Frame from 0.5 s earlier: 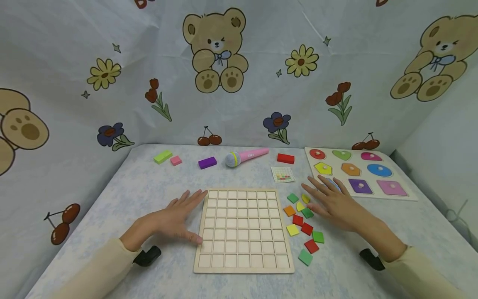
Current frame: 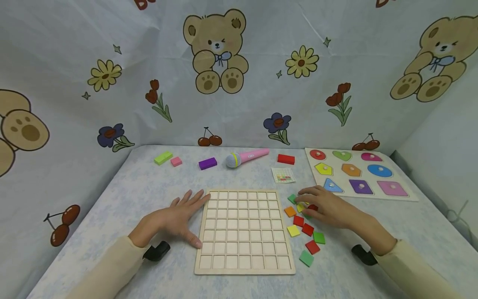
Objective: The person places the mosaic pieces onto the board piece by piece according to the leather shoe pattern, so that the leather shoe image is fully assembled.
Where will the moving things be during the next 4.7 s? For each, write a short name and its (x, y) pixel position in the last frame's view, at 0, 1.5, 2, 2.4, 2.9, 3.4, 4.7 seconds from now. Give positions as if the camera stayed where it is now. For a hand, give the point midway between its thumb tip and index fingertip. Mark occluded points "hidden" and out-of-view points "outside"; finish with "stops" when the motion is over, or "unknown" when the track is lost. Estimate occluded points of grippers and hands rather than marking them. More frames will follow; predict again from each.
yellow quarter-circle tile: (300, 208) (266, 203) (235, 208) (223, 222) stops
right hand: (302, 209) (270, 206) (240, 208) (229, 219) (227, 222) (236, 218) (305, 200)

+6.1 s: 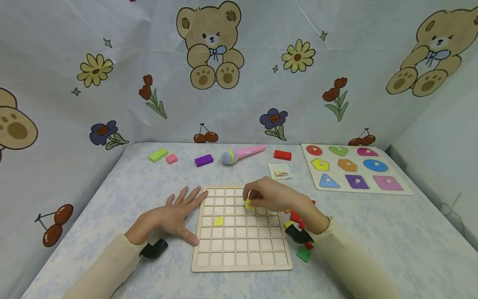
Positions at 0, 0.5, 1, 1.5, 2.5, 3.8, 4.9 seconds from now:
yellow quarter-circle tile: (247, 203) (240, 220) stops
yellow square tile: (288, 224) (288, 224) hidden hidden (289, 227) (283, 219) (234, 232)
right hand: (250, 204) (242, 218) (242, 219) (247, 223) (290, 229) (287, 223) (240, 234)

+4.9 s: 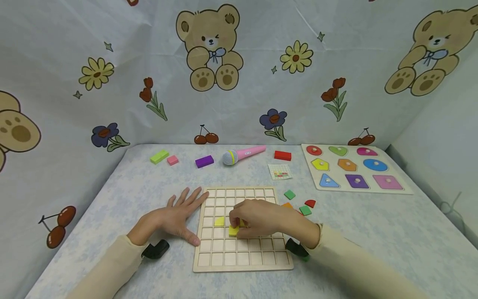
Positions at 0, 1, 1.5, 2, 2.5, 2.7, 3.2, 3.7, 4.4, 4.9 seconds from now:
orange square tile: (288, 206) (288, 206) (288, 206) (288, 206) (288, 206) (288, 208) (285, 209) (251, 208) (220, 228) (219, 233)
right hand: (240, 234) (239, 231) (279, 216) (297, 203) (293, 206) (292, 207) (288, 208) (256, 207) (225, 225) (223, 231)

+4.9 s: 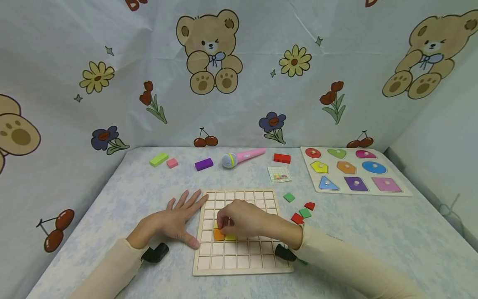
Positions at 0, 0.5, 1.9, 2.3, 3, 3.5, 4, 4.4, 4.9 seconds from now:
green square tile: (289, 197) (289, 197) hidden (288, 195) (286, 195) (270, 199) (248, 218) (232, 230) (221, 245)
right hand: (223, 233) (224, 237) (276, 195) (286, 196) (289, 199) (274, 203) (250, 224) (235, 236) (225, 249)

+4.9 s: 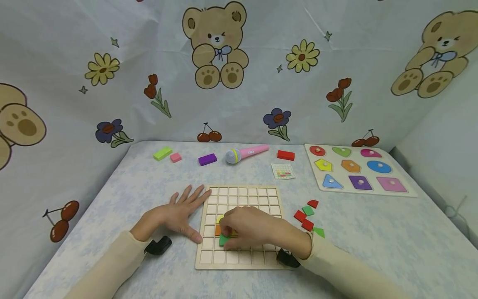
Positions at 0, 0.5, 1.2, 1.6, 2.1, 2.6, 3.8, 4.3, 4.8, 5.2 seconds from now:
red square tile: (300, 215) (300, 215) (300, 215) (301, 215) (301, 216) (301, 216) (271, 211) (248, 220) (233, 239) (232, 244)
right hand: (229, 245) (226, 250) (228, 242) (265, 222) (296, 217) (304, 218) (275, 213) (251, 220) (236, 235) (234, 240)

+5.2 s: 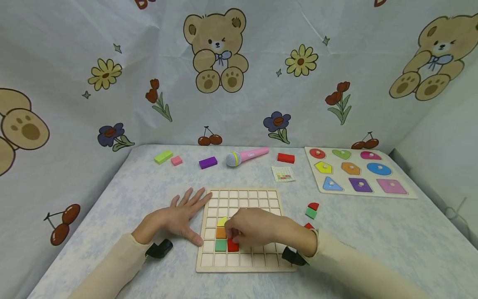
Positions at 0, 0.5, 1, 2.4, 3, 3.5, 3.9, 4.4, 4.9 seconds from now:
red square tile: (313, 245) (313, 245) (313, 245) (313, 245) (313, 244) (293, 236) (253, 239) (244, 244) (244, 245)
right hand: (235, 243) (236, 249) (235, 250) (310, 241) (317, 250) (298, 238) (259, 238) (249, 241) (251, 249)

